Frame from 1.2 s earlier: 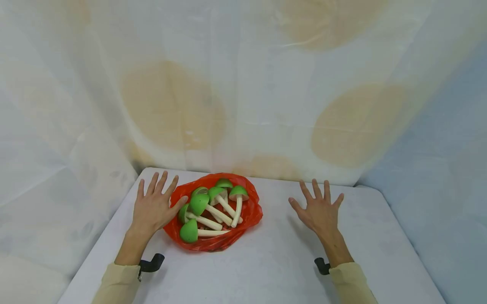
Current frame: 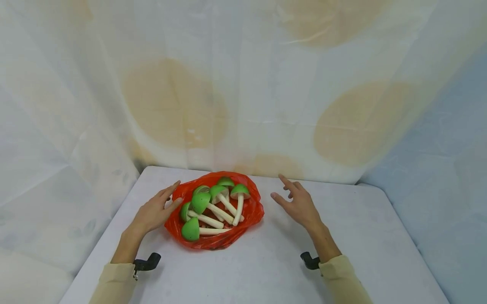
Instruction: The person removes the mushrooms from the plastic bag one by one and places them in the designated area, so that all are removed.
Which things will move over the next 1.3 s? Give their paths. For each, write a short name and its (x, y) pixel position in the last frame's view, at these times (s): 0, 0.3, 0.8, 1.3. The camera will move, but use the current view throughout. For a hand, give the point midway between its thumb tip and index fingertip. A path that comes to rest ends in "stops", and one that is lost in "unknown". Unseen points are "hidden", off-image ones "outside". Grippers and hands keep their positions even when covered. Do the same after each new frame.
right hand: (276, 186) (267, 187) (258, 191) (252, 197)

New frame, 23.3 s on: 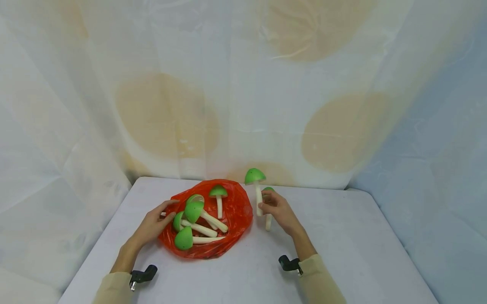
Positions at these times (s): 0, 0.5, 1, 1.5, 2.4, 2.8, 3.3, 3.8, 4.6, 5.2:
green-capped toy mushroom: (258, 188) (270, 189) (283, 192) (287, 196) (290, 200) (290, 201) stops
right hand: (259, 200) (271, 200) (284, 202) (291, 203) (294, 207) (293, 207) (291, 207) (291, 208) (292, 208) (288, 202)

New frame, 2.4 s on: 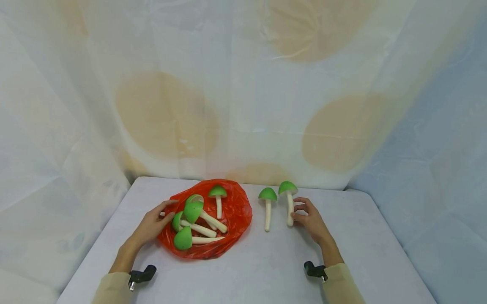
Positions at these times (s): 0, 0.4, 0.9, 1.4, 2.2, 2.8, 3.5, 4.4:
right hand: (294, 207) (292, 207) (291, 207) (291, 208) (291, 208) (287, 202) (274, 199) (244, 201)

